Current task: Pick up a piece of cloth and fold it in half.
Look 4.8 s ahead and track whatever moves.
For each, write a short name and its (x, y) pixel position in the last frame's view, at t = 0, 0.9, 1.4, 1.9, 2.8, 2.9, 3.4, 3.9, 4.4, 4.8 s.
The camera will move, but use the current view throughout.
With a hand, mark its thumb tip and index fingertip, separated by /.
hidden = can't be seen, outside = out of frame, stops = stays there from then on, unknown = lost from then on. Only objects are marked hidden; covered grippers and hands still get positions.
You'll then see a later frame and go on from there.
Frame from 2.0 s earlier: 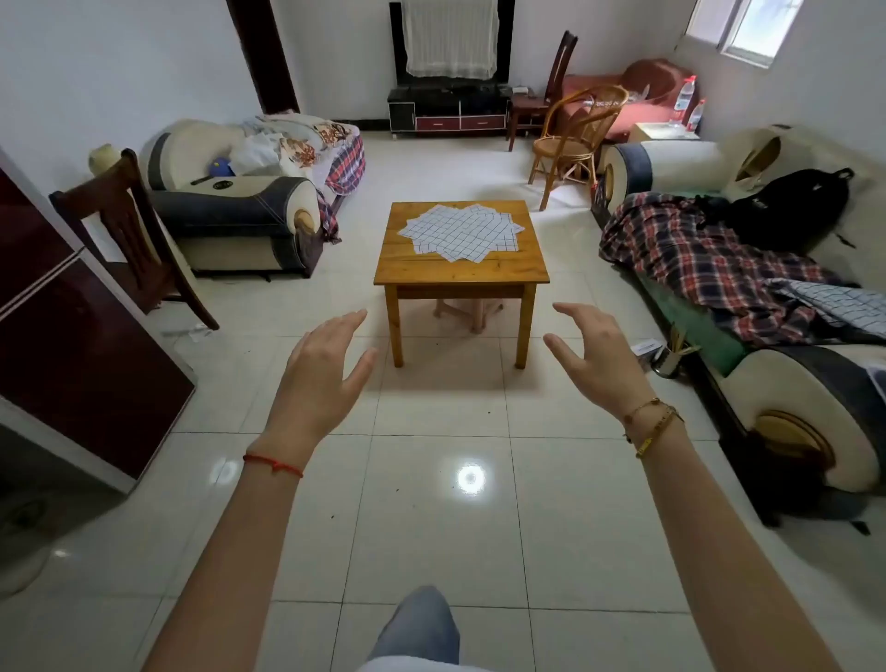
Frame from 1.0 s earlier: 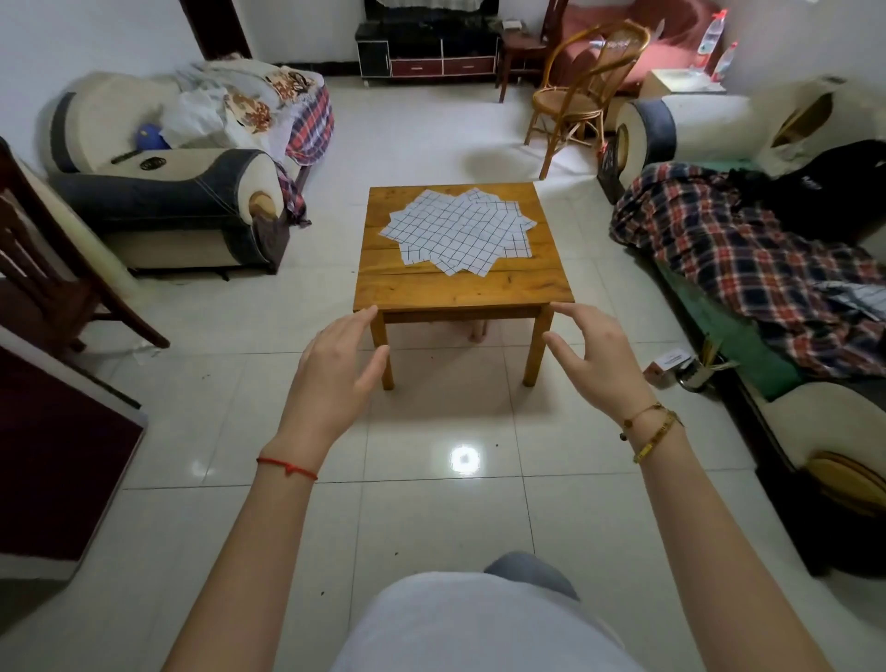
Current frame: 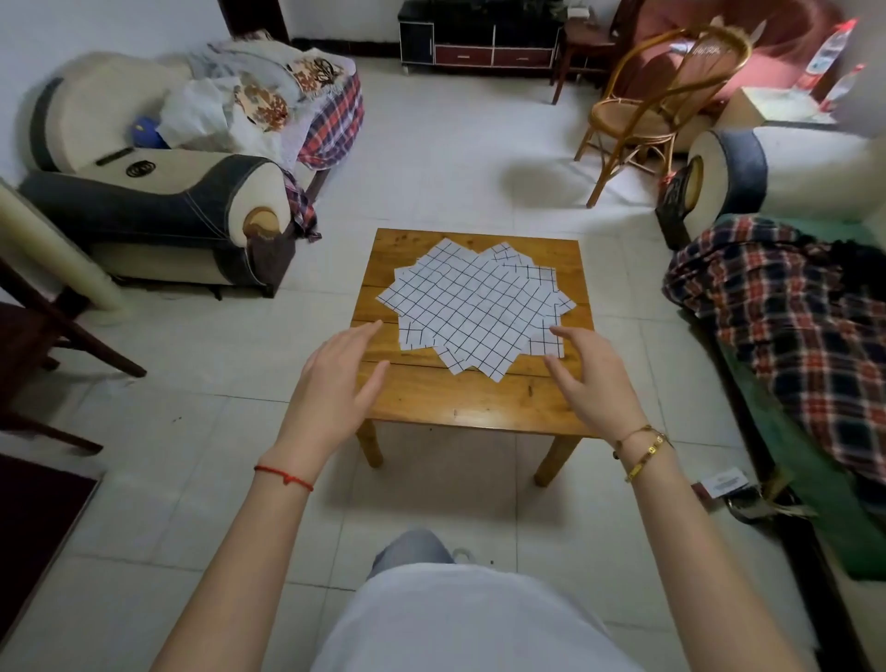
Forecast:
white grid-patterned cloth: (471, 306) (471, 306) (471, 306) (464, 303) (461, 284) (462, 281) (466, 251) (461, 197) (465, 170) (463, 164)
left hand: (386, 360)/(378, 320) (399, 276)/(406, 263) (434, 311)/(441, 303) (462, 346)/(467, 339) (469, 311)/(475, 304) (463, 294)/(470, 287) (436, 185)/(438, 187) (397, 104)/(398, 103) (378, 80)/(381, 77) (368, 70)/(372, 65)
right hand: (547, 355)/(552, 325) (492, 297)/(496, 291) (499, 342)/(498, 341) (499, 368)/(498, 361) (492, 323)/(499, 318) (503, 311)/(504, 308) (524, 232)/(528, 234) (543, 131)/(544, 133) (552, 87)/(555, 90) (564, 77)/(564, 82)

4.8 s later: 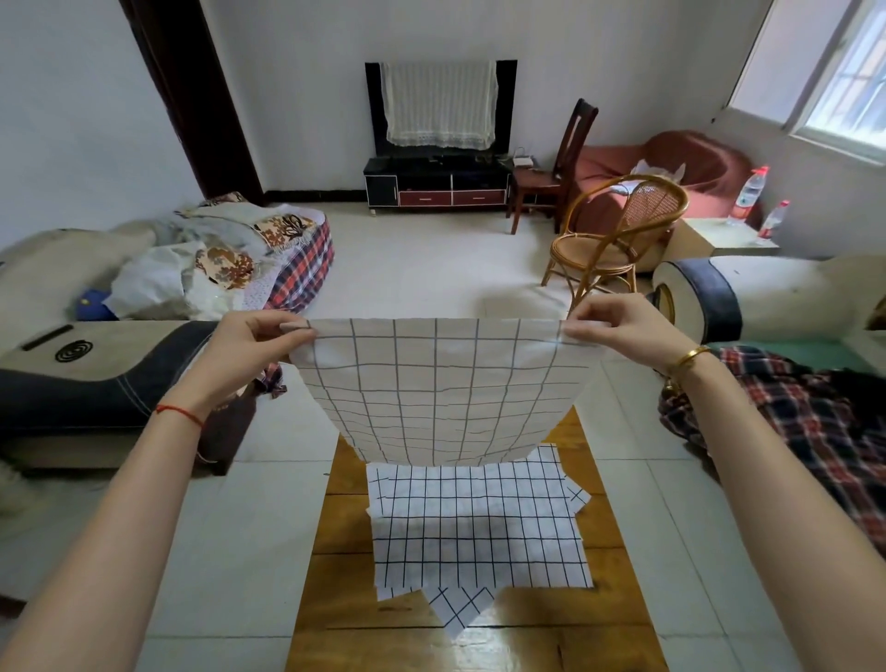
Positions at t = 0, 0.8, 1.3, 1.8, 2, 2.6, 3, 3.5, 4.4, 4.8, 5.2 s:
white grid-patterned cloth: (440, 389) (449, 426) (451, 512) (457, 507) (449, 506) (439, 523) (436, 546) (437, 552) (449, 553) stops
left hand: (310, 334)/(315, 325) (326, 334)/(330, 331) (369, 384)/(370, 382) (380, 414)/(382, 412) (376, 433)/(380, 431) (354, 500)/(363, 496) (349, 556)/(358, 557) (365, 496)/(365, 498) (384, 492)/(379, 494) (404, 519)/(401, 490) (404, 525)/(399, 493)
right hand: (566, 331)/(564, 331) (582, 334)/(576, 339) (539, 384)/(540, 386) (531, 413)/(533, 416) (532, 427)/(529, 429) (521, 508)/(514, 507) (513, 578)/(504, 574) (507, 504)/(513, 510) (511, 490)/(526, 492) (429, 508)/(430, 485) (424, 513)/(425, 492)

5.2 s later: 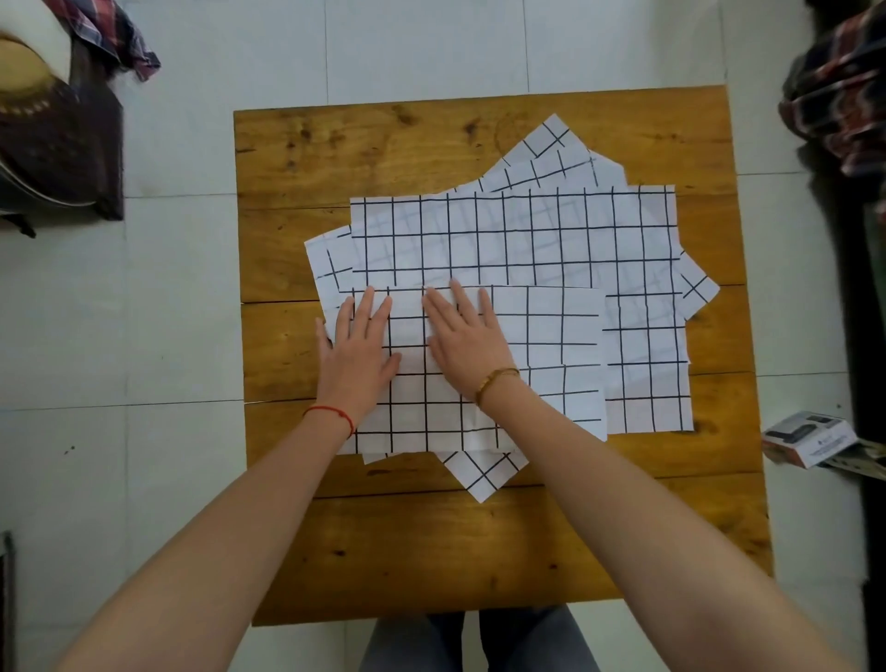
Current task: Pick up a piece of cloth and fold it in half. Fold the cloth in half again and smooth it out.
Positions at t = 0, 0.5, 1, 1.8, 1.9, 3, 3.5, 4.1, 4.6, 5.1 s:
white grid-patterned cloth: (473, 369) (473, 369) (468, 370) (460, 373) (462, 375) (527, 375) stops
left hand: (398, 351)/(383, 297) (398, 351)/(384, 297) (353, 378)/(329, 376) (362, 375)/(347, 353) (374, 376)/(363, 359) (480, 387)/(482, 341) (474, 366)/(475, 300) (476, 367)/(475, 292) (473, 368)/(472, 311) (450, 446)/(456, 397)
right hand: (432, 337)/(431, 295) (569, 325)/(580, 291) (484, 388)/(480, 356) (468, 397)/(474, 347) (461, 395)/(468, 345) (572, 360)/(589, 379) (528, 344)/(532, 303) (549, 336)/(557, 300) (528, 358)/(527, 314) (517, 360)/(516, 316)

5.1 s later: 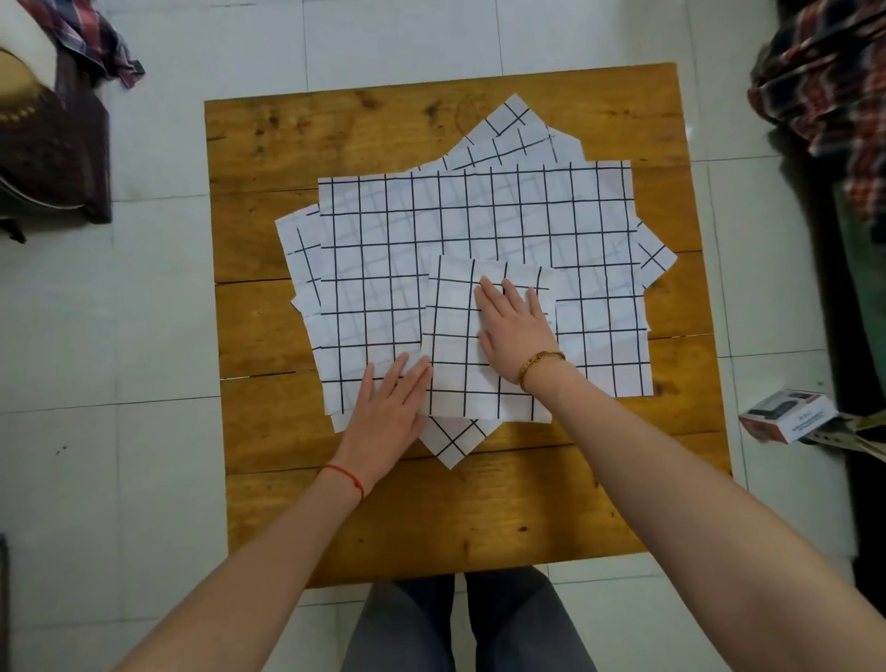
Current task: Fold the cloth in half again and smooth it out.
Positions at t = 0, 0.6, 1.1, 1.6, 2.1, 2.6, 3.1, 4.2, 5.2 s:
white grid-patterned cloth: (489, 338) (487, 342) (485, 339) (488, 339) (495, 341) (491, 360) (485, 356) (487, 357) (495, 357)
left hand: (421, 414)/(426, 367) (418, 394)/(420, 377) (431, 342)/(419, 338) (431, 341)/(413, 324) (418, 334)/(419, 314) (421, 326)/(417, 315) (436, 365)/(431, 317) (421, 420)/(433, 382) (429, 434)/(433, 395)
right hand: (482, 327)/(481, 286) (554, 308)/(558, 297) (542, 343)/(553, 348) (547, 336)/(553, 338) (571, 317)/(579, 320) (563, 327)/(570, 321) (513, 337)/(508, 312) (490, 399)/(487, 358) (488, 425)/(483, 387)

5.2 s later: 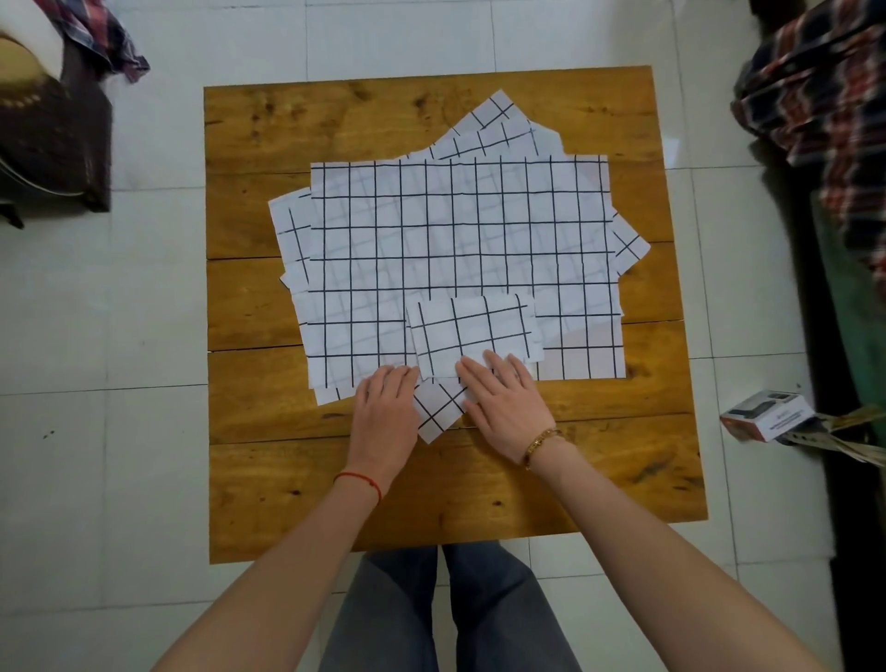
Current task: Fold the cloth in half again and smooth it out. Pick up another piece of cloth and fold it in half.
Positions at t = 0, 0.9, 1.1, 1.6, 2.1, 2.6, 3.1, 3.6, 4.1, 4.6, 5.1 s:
white grid-patterned cloth: (473, 335) (466, 336) (467, 336) (465, 335) (462, 341) (438, 327) (332, 413) (269, 472) (267, 477) (255, 485) (263, 492)
left hand: (408, 408)/(414, 371) (394, 406)/(402, 358) (395, 401)/(403, 354) (414, 351)/(395, 345) (406, 335)/(399, 334) (403, 338)/(391, 328) (284, 420)/(276, 406) (208, 493)/(212, 467) (201, 508)/(205, 481) (184, 489)/(195, 466) (264, 372)/(285, 345)
right hand: (465, 399)/(462, 365) (459, 398)/(450, 362) (496, 396)/(486, 369) (497, 287)/(494, 285) (479, 304)/(477, 305) (470, 311)/(470, 307) (363, 415)/(369, 418) (298, 478)/(303, 480) (293, 485)/(298, 485) (324, 462)/(325, 468) (397, 378)/(401, 368)

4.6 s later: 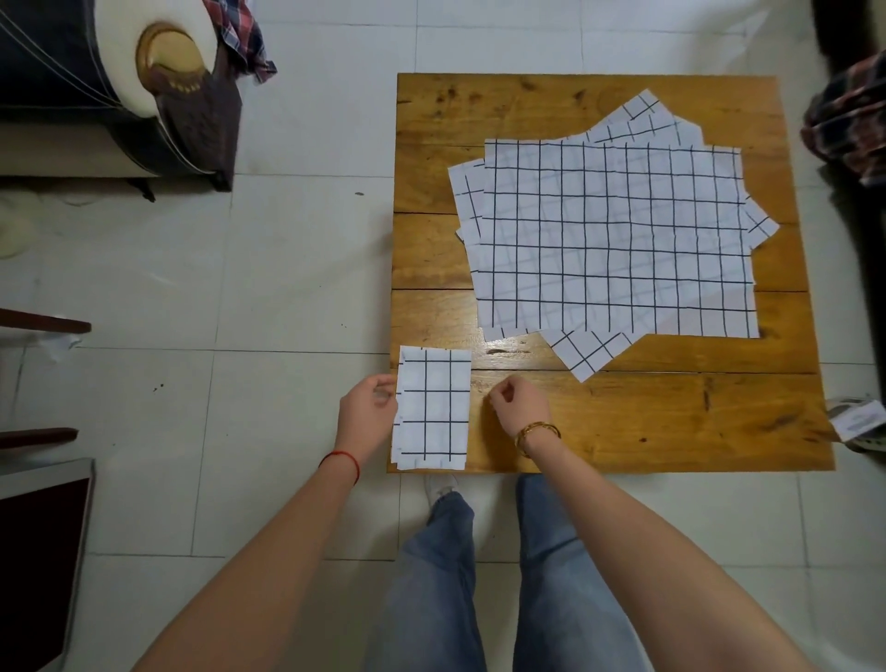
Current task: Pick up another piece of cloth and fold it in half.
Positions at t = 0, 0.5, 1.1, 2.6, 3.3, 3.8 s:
white grid-patterned cloth: (616, 236) (616, 236) (616, 237) (658, 216) (682, 192) (728, 152)
left hand: (390, 397)/(394, 380) (472, 299)/(487, 280) (506, 292)/(518, 271) (534, 241)/(559, 222) (592, 220)/(593, 222) (712, 103)/(705, 110)
right hand: (500, 388)/(497, 395) (569, 318)/(572, 311) (586, 312)/(578, 308) (617, 350)/(621, 323) (717, 245)/(711, 248) (880, 119)/(874, 156)

